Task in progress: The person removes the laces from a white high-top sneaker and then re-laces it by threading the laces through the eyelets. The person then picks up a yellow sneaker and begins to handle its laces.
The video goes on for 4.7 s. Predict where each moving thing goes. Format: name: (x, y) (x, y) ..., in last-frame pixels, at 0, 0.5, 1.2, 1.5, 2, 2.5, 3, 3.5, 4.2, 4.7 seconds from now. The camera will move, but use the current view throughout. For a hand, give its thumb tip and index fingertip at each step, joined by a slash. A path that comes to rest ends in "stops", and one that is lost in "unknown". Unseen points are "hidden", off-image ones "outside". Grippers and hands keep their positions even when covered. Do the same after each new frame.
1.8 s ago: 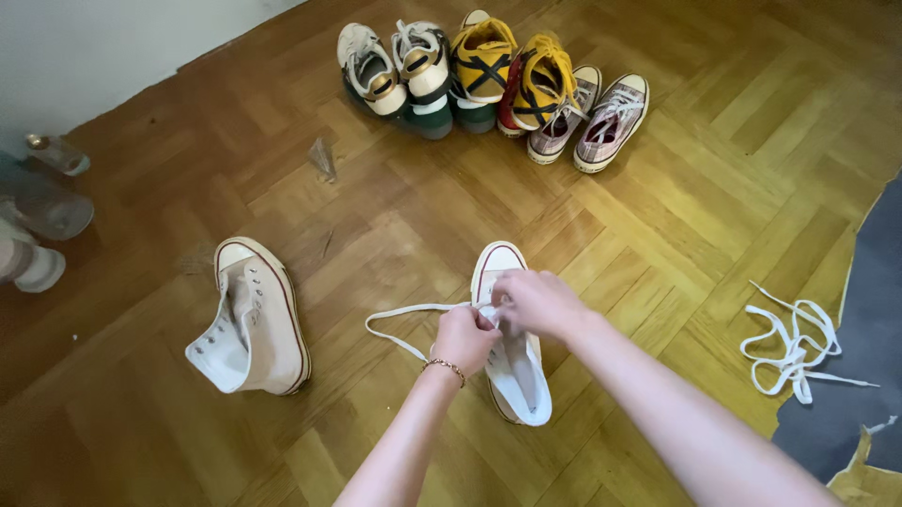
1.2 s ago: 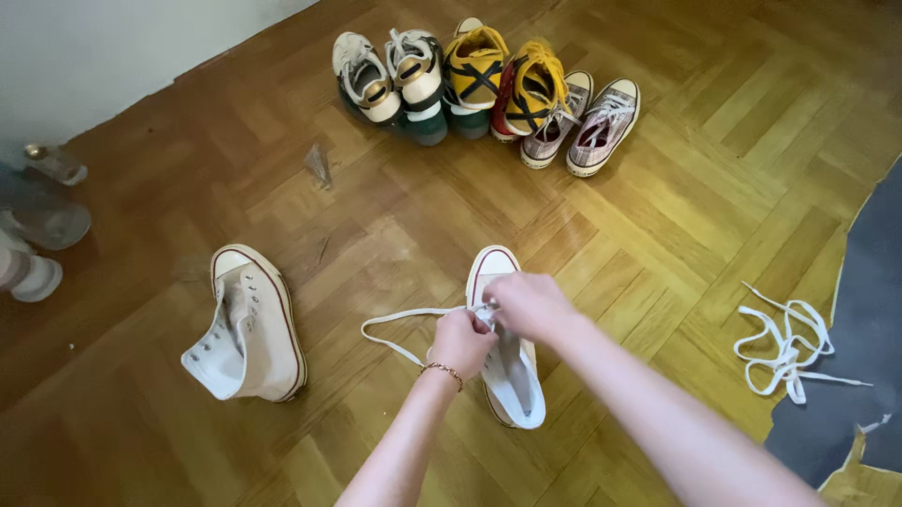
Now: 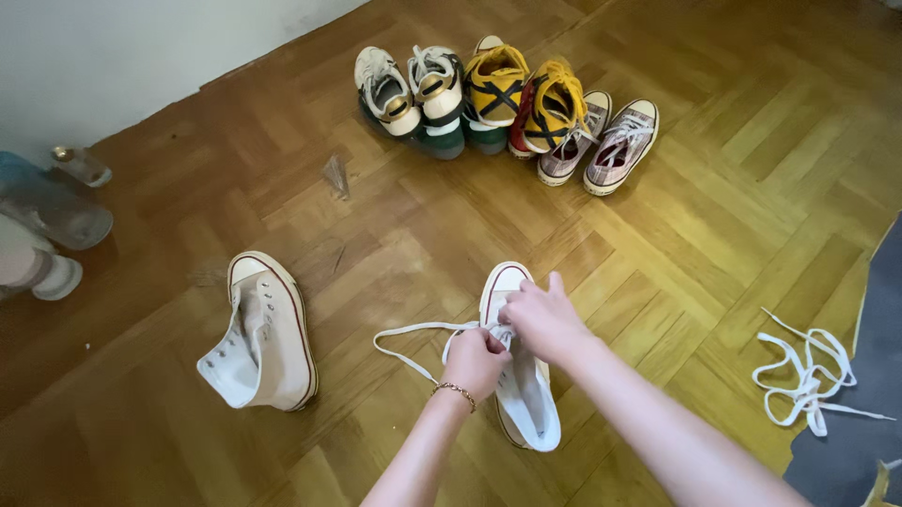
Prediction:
white shoelace: (471, 325) (503, 321) (493, 330) (502, 328) (510, 321) (511, 326) (527, 324) (527, 326) (521, 314) (525, 315)
left hand: (506, 356)/(499, 358) (508, 357)/(500, 360) (499, 343)/(492, 333) (503, 347)/(498, 350) (513, 337)/(506, 330) (493, 340)/(498, 333) (507, 332)/(501, 319) (511, 322)/(512, 318) (508, 313)/(512, 298) (519, 306)/(513, 299)
right hand: (523, 330)/(508, 324) (534, 307)/(527, 307) (517, 333)/(501, 323) (524, 329)/(514, 327) (519, 314)/(516, 309) (526, 321)/(523, 313) (619, 295)/(649, 296) (541, 336)/(542, 340) (531, 329)/(528, 313) (535, 334)/(535, 323)

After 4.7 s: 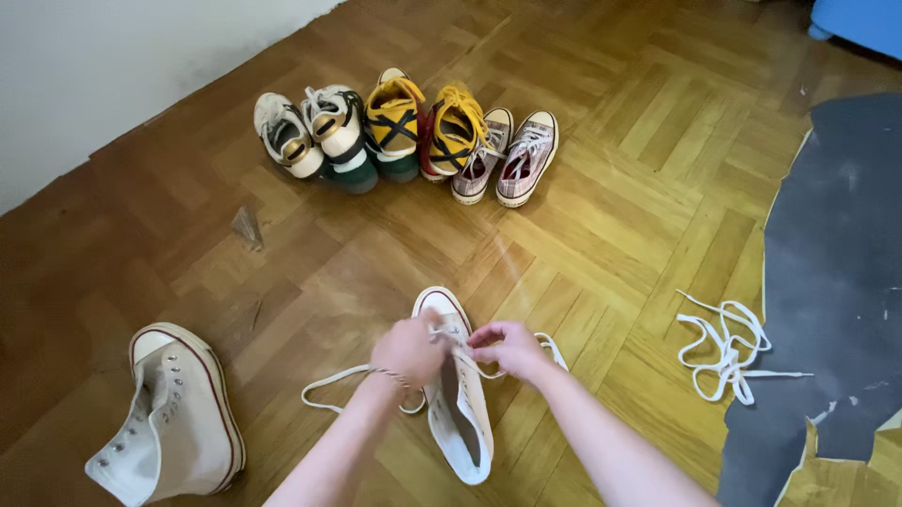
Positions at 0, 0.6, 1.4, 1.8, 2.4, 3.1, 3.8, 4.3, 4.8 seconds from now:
white shoelace: (452, 341) (462, 354) (450, 345) (438, 341) (433, 340) (434, 346) (426, 341) (383, 353) (360, 358)
left hand: (443, 333)/(439, 326) (446, 337)/(451, 332) (444, 333)/(442, 331) (424, 338)/(422, 328) (419, 335)/(422, 320) (407, 335)/(406, 325) (404, 333)/(403, 331) (446, 336)/(447, 328) (428, 346)/(434, 336)
right hand: (471, 356)/(471, 343) (470, 355)/(470, 344) (462, 343)/(463, 332) (466, 351)/(455, 318) (461, 346)/(448, 325) (465, 348)/(449, 325) (466, 354)/(451, 326) (471, 361)/(461, 316) (465, 362)/(455, 319)

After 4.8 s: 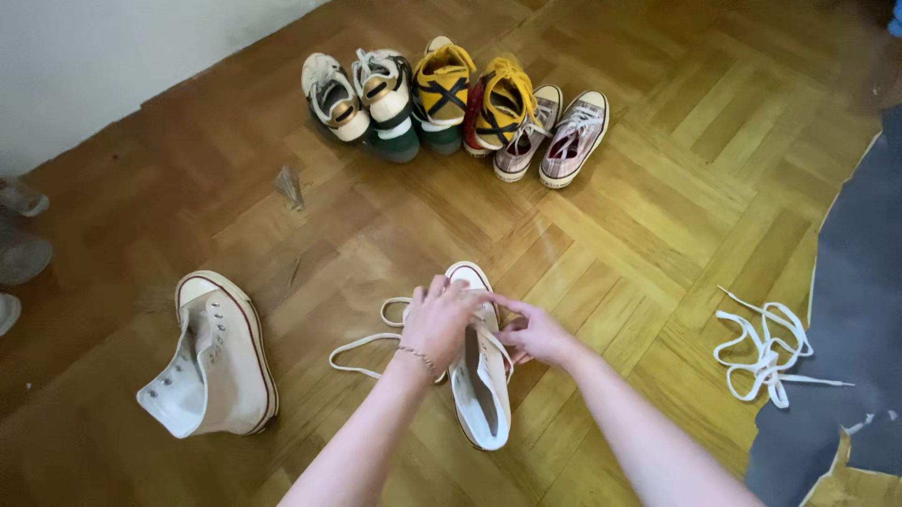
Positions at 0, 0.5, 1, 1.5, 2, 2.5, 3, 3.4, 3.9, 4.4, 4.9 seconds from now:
white shoelace: (393, 324) (394, 324) (414, 329) (387, 331) (394, 339) (387, 337) (391, 335) (392, 335) (392, 332) (392, 334) (400, 320)
left hand: (460, 319)/(466, 310) (459, 326)/(463, 312) (383, 313)/(370, 291) (455, 340)/(442, 339) (354, 360)/(353, 360) (474, 337)/(454, 325) (466, 340)/(455, 338) (463, 339)/(457, 344) (467, 334)/(455, 340) (467, 335)/(457, 342) (464, 341)/(447, 337)
right hand: (495, 339)/(487, 296) (494, 343)/(489, 297) (491, 339)/(482, 297) (458, 334)/(450, 321) (469, 323)/(461, 322) (474, 310)/(469, 306) (479, 302)/(474, 296) (476, 323)/(462, 322) (473, 330)/(458, 328) (479, 326)/(456, 320) (491, 304)/(467, 288)

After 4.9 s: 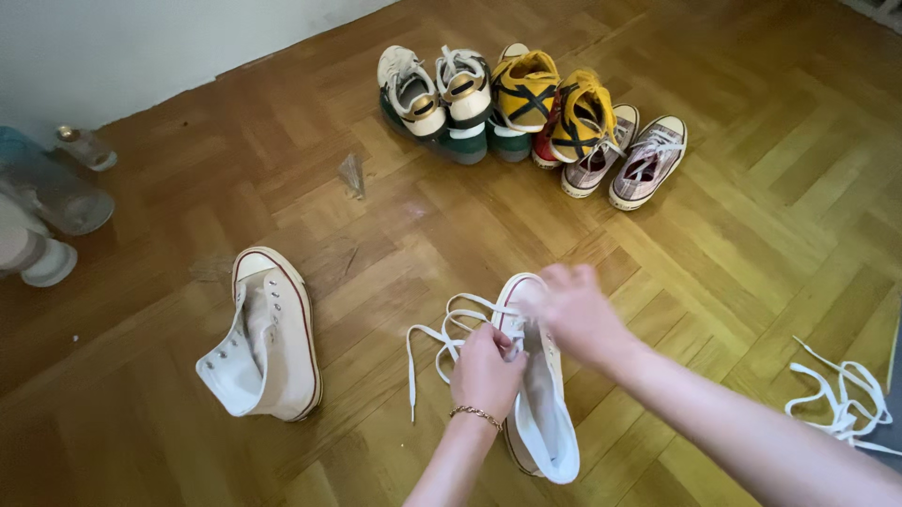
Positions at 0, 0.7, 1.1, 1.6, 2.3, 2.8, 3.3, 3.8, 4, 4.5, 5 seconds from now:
white shoelace: (457, 325) (468, 320) (489, 318) (497, 318) (491, 315) (492, 317) (513, 318) (499, 312) (517, 315) (555, 353) (538, 332)
left hand: (521, 357)/(502, 350) (518, 359)/(509, 359) (518, 360)/(507, 359) (518, 360)/(508, 361) (517, 359)/(510, 353) (518, 360)/(508, 358) (519, 358)/(510, 356) (521, 361)/(510, 362) (521, 359)/(510, 360) (524, 343)/(532, 317) (501, 356)/(496, 359)
right hand: (553, 322)/(529, 303) (529, 332)/(517, 325) (561, 320)/(556, 317) (557, 316)/(543, 306) (527, 344)/(519, 340) (538, 322)/(532, 310) (573, 310)/(562, 308) (546, 327)/(534, 327) (564, 312)/(557, 306) (557, 335)/(558, 321) (565, 370)/(561, 375)

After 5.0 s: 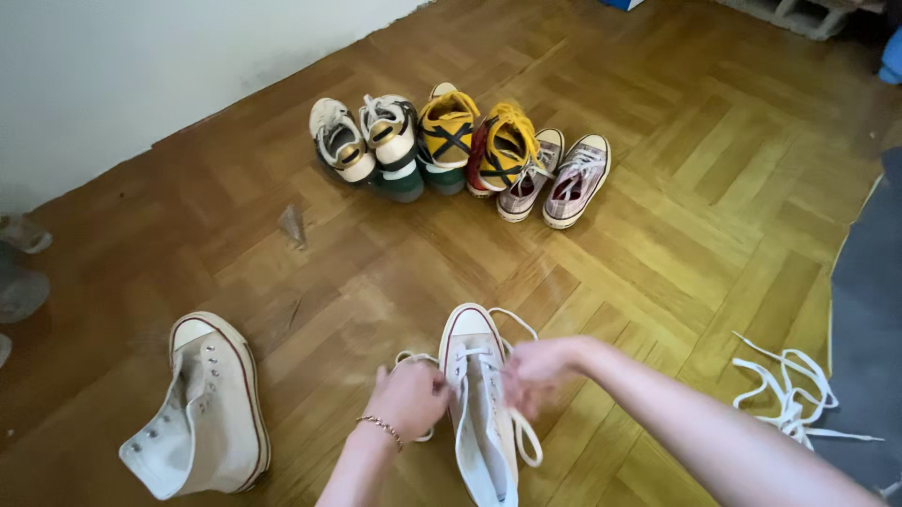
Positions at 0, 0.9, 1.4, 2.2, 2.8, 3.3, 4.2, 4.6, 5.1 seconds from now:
white shoelace: (486, 359) (485, 350) (459, 350) (449, 350) (391, 376) (388, 373) (386, 364) (443, 358) (392, 362)
left hand: (449, 389)/(446, 393) (462, 346)/(462, 320) (427, 355)/(421, 339) (443, 349)/(443, 341) (462, 351)/(459, 348) (473, 356)/(468, 340) (447, 346)/(453, 334) (440, 331)/(439, 331) (465, 346)/(463, 343)
right hand: (517, 393)/(516, 398) (492, 375)/(481, 337) (490, 375)/(497, 341) (488, 370)/(482, 351) (476, 378)/(460, 326) (476, 381)/(471, 328) (488, 365)/(473, 323) stops

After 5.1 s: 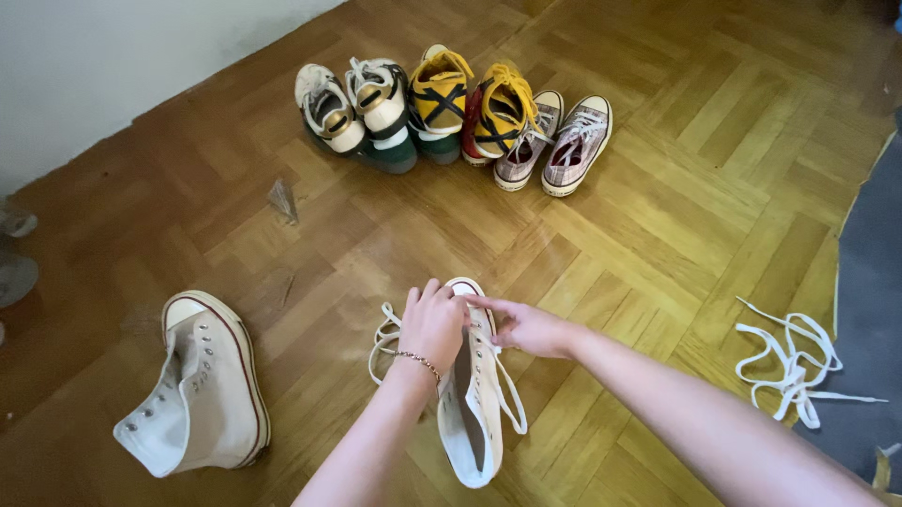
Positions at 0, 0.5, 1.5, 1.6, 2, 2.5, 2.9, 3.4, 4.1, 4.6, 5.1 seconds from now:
white shoelace: (386, 338) (384, 340) (388, 337) (389, 333) (378, 351) (407, 343) (403, 329) (398, 335) (470, 332) (441, 337) (481, 325)
left hand: (461, 321)/(460, 318) (460, 321)/(462, 310) (461, 314)/(466, 308) (473, 318)/(477, 308) (445, 318)/(436, 301) (403, 295)/(399, 300) (459, 359)/(443, 360) (457, 369)/(446, 372) (439, 340)/(441, 332) (435, 340)/(429, 334) (467, 365)/(436, 352)
right hand: (490, 343)/(467, 298) (490, 345)/(466, 299) (492, 347)/(475, 301) (496, 342)/(474, 301) (489, 344)/(465, 296) (488, 336)/(474, 297) (458, 330)/(448, 327) (464, 333)/(455, 332) (514, 310)/(518, 325) (451, 342)/(454, 330) (556, 297)/(567, 301)

